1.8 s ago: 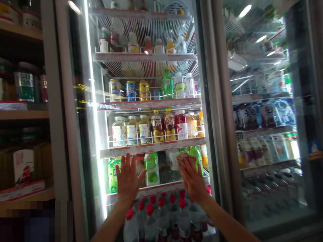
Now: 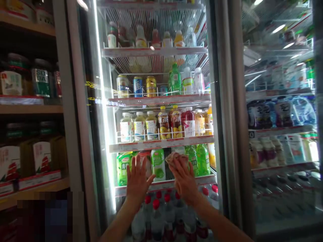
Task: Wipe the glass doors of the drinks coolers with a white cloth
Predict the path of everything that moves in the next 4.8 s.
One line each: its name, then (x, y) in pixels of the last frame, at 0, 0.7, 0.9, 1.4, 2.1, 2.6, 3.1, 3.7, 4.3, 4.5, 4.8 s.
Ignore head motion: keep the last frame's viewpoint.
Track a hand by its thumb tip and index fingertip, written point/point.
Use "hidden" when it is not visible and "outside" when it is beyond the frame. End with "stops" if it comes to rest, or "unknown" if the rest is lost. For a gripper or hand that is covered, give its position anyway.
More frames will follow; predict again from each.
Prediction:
small white cloth: (176, 160) (212, 146) (179, 156) (189, 156) (191, 154) (190, 157) (206, 151) (215, 139) (199, 159) (211, 131) (208, 144)
right hand: (182, 174)/(174, 162) (200, 159)/(199, 147) (187, 168)/(181, 156) (193, 168)/(189, 156) (194, 165)/(192, 154) (195, 167)/(189, 156) (201, 164)/(200, 153) (208, 155)/(210, 144) (202, 166)/(198, 155) (205, 149)/(207, 138) (204, 155)/(202, 144)

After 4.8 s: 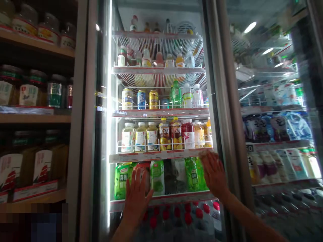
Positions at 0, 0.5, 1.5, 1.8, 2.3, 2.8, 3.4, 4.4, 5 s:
small white cloth: (207, 157) (205, 140) (207, 117) (179, 127) (185, 111) (178, 95) (118, 120) (150, 108) (210, 123)
left hand: (150, 185)/(146, 171) (150, 187)/(146, 172) (154, 151)/(147, 138) (147, 138)/(138, 127) (146, 141)/(139, 128) (119, 138)/(113, 126) (98, 151)/(94, 139) (115, 141)/(112, 129) (163, 139)/(159, 126)
right hand: (204, 168)/(202, 156) (200, 159)/(198, 147) (198, 127)/(197, 114) (187, 135)/(179, 125) (184, 120)/(178, 109) (168, 107)/(167, 93) (127, 125)/(112, 119) (158, 116)/(147, 109) (209, 132)/(205, 121)

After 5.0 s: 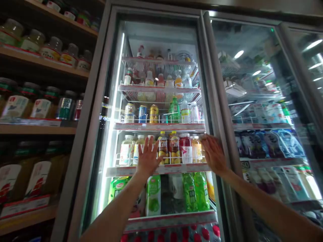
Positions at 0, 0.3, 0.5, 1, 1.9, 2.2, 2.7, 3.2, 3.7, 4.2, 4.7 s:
small white cloth: (207, 140) (207, 125) (193, 145) (203, 147) (210, 183) (205, 151) (189, 170) (203, 193) (212, 215) (187, 215) (174, 195)
left hand: (162, 155)/(159, 141) (163, 155)/(159, 141) (163, 156)/(159, 141) (162, 160)/(158, 145) (162, 167)/(158, 152) (162, 171)/(157, 155) (160, 180)/(157, 165) unknown
right hand: (206, 149)/(202, 137) (203, 136)/(201, 125) (196, 153)/(189, 144) (203, 156)/(199, 145) (211, 192)/(205, 180) (203, 166)/(202, 154) (194, 187)/(186, 175) (205, 205)/(199, 191) (215, 227)/(208, 212) (195, 225)/(181, 212) (180, 212)/(170, 199)

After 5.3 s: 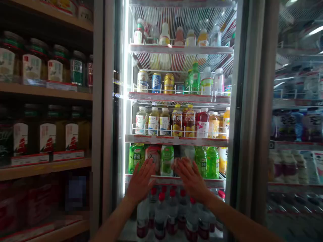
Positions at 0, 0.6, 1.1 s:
small white cloth: (180, 165) (164, 166) (153, 142)
left hand: (155, 179)/(155, 165) (135, 168)/(133, 155) (129, 170)/(127, 156)
right hand: (184, 178)/(175, 167) (172, 175)/(159, 169) (158, 159)/(148, 149)

